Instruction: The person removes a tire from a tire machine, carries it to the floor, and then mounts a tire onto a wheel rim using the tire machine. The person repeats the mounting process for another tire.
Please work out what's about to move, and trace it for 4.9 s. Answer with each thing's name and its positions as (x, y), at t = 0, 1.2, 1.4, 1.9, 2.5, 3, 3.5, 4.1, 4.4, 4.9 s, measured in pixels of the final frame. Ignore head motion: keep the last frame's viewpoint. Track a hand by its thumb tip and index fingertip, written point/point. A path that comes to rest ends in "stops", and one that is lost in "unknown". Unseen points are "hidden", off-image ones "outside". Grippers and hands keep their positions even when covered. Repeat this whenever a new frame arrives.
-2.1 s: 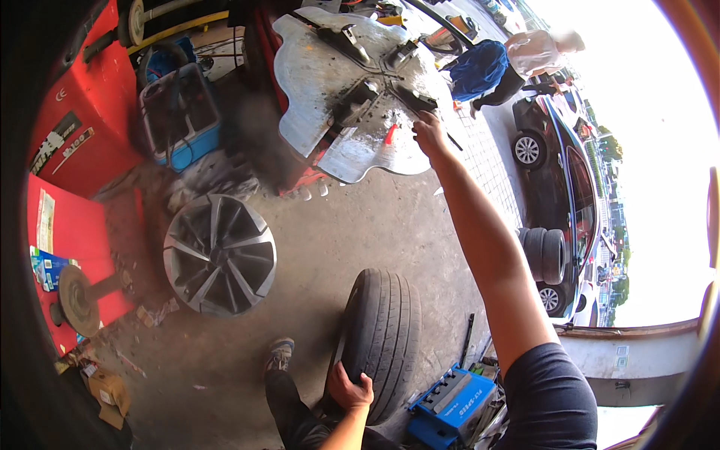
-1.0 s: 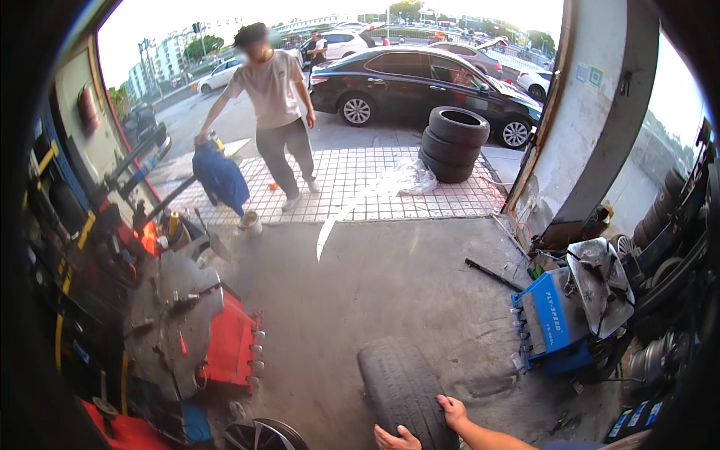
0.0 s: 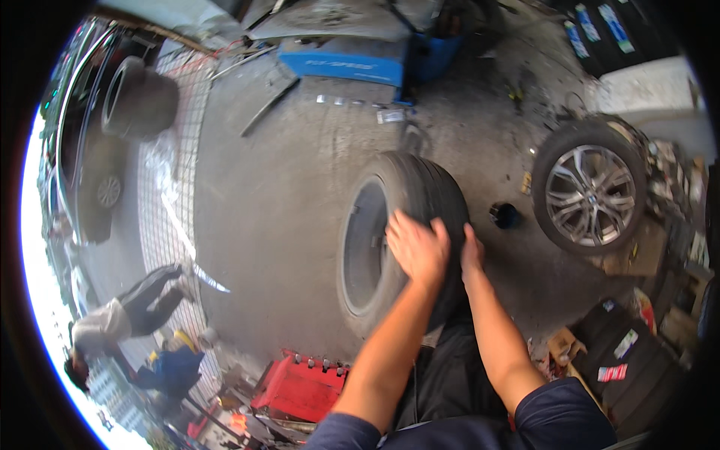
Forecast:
car wheel with worn black tire: (403, 242) (423, 162) (426, 155) (416, 141) (418, 122) (434, 116) (470, 94) (477, 126) (483, 138) (492, 105)
left hand: (433, 222)/(395, 212) (375, 147)/(367, 157) (376, 117)/(370, 144) (373, 102)/(357, 122) (387, 79)/(374, 95) (401, 74)/(388, 91) (436, 59)/(425, 71) (495, 80)/(472, 93) (497, 107)/(486, 121) (449, 85)/(453, 100)
right hand: (471, 226)/(462, 234) (429, 278)/(429, 276) (450, 345)/(465, 339) (430, 345)/(441, 343) (433, 332)/(442, 339) (469, 282)/(488, 274) (569, 230)/(566, 215) (518, 160)/(498, 162) (512, 157)/(495, 158) (519, 148)/(507, 142)

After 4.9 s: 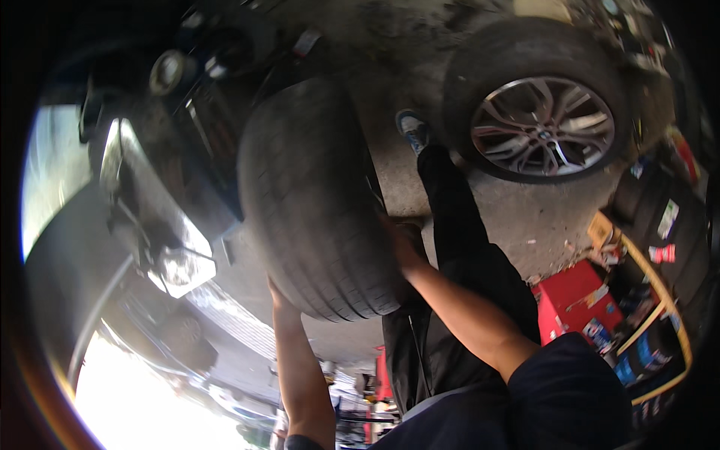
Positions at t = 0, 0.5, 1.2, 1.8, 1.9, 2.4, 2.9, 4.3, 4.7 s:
car wheel with worn black tire: (321, 200) (328, 178) (324, 192) (333, 183) (336, 185) (294, 243) (298, 202) (294, 135) (292, 130)
bead breaker arm lever with black knob: (244, 66) (244, 66) (244, 66) (244, 66) (244, 66) (249, 81) outside outside outside
left hand: (268, 260)/(287, 243) (262, 256)/(263, 232) (288, 287)/(297, 290) (289, 257)/(308, 268) (291, 252)/(311, 263) (314, 251)/(293, 240) (314, 243)/(293, 240) (218, 156)/(218, 174) (218, 148)/(217, 168)
right hand: (377, 224)/(366, 214) (392, 212)/(384, 212) (378, 213)/(375, 210) (390, 200)/(389, 189) (389, 188)/(387, 176) (281, 21)/outside outside outside outside

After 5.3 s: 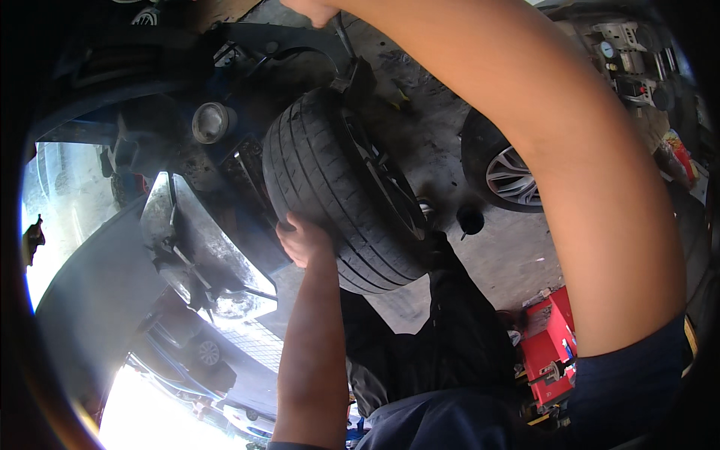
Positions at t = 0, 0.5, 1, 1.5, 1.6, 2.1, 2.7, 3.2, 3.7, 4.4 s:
car wheel with worn black tire: (347, 191) (346, 192) (345, 190) (341, 193) (338, 193) (340, 191) (342, 188) (339, 197) (317, 213) (323, 203)
bead breaker arm lever with black knob: (345, 40) (345, 40) (341, 40) (338, 41) (336, 43) hidden hidden hidden hidden (322, 89)
right hand: (297, 7)/outside outside outside outside outside unknown

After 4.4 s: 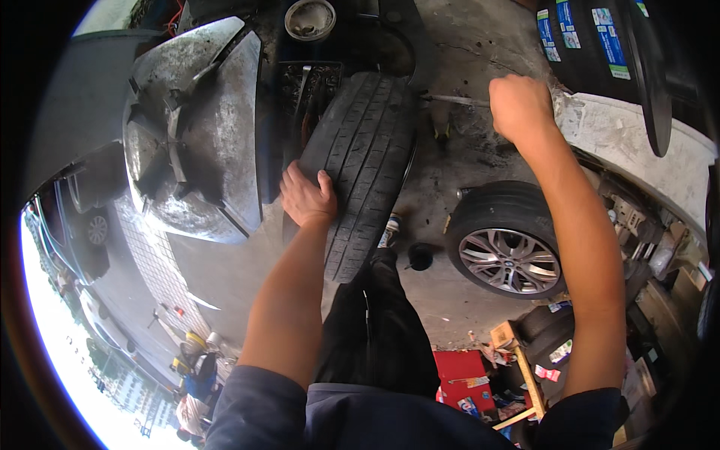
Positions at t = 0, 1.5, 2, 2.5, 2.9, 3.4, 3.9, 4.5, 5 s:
car wheel with worn black tire: (354, 174) (356, 231) (335, 278) (328, 292) (318, 298) (355, 277) (360, 226) (345, 241) (360, 217)
bead breaker arm lever with black knob: (459, 100) hidden hidden (428, 110) (428, 110) (428, 110) (428, 110) (424, 116) (529, 96)
left hand: (322, 171)/(295, 161) (348, 285)/(325, 271) (335, 318)/(335, 317) (338, 322)/(337, 304) (280, 308)/(289, 294) (351, 265)/(346, 259) (338, 260)/(336, 263) (346, 290)/(326, 264) (353, 274)/(323, 257)
right hand: (502, 102)/(505, 98) (540, 78)/(550, 64) (314, 248)/(286, 235) (280, 304)/(287, 284) (346, 336)/(349, 306) (386, 333)/(395, 315) (423, 194)/(423, 193) (487, 150)/(507, 128) (595, 116)/(598, 101)

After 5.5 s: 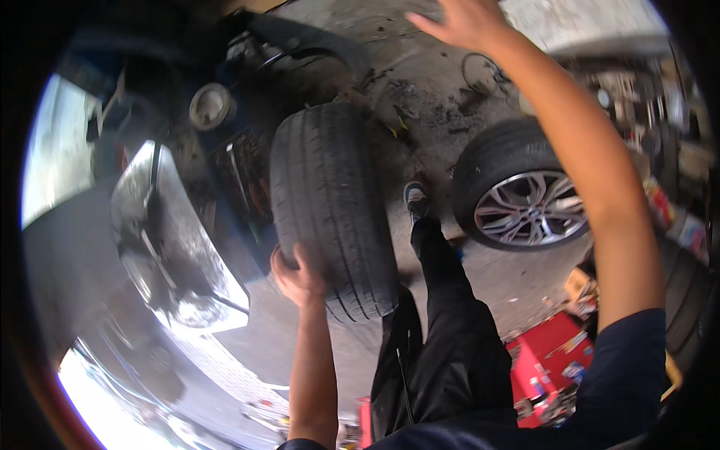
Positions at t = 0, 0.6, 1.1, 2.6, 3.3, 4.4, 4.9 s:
car wheel with worn black tire: (334, 211) (331, 198) (325, 200) (327, 199) (327, 201) (327, 213) (327, 212)
bead breaker arm lever with black knob: (388, 65) (389, 47) (379, 46) (383, 47) (379, 56) hidden (347, 91)
left hand: (298, 243)/(279, 247) (268, 201)/(265, 218) (268, 208)/(255, 220) (270, 203)/(253, 216) (270, 209)/(254, 220) (271, 222)/(260, 231) (285, 225)/(267, 232)
right hand: (418, 21)/(424, 1) (361, 3)/outside outside outside outside (294, 20)/(331, 25) (367, 53)/(371, 56)

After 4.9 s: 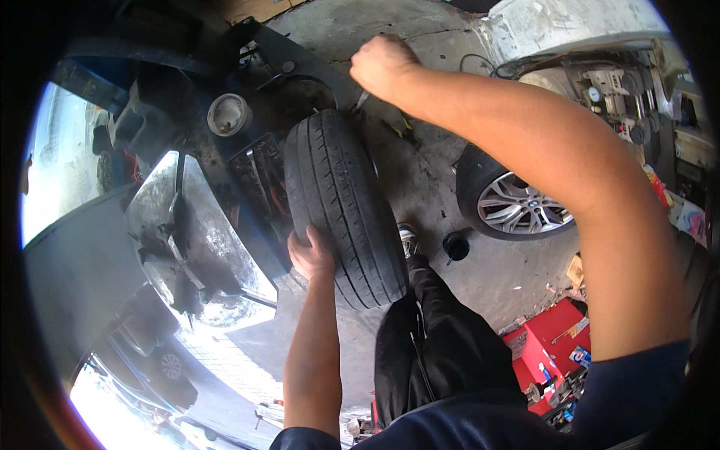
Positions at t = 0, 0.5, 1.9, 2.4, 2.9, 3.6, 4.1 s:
car wheel with worn black tire: (345, 210) (345, 213) (373, 306) (414, 317) (363, 268) (379, 276) (368, 286)
bead breaker arm lever with black knob: (361, 101) (373, 70) (346, 134) stops
left hand: (309, 224)/(290, 231) (311, 212)/(303, 224) (322, 313)/(332, 308) (380, 329)/(394, 327) (346, 339)/(352, 318) (408, 308)/(382, 308) (399, 310)/(388, 304)
right hand: (381, 70)/(384, 72) (405, 22)/(403, 15) (412, 262)/(407, 272) (424, 290)/(415, 299) (423, 294)/(409, 292) (444, 158)/(450, 119) (357, 149)/(328, 130)

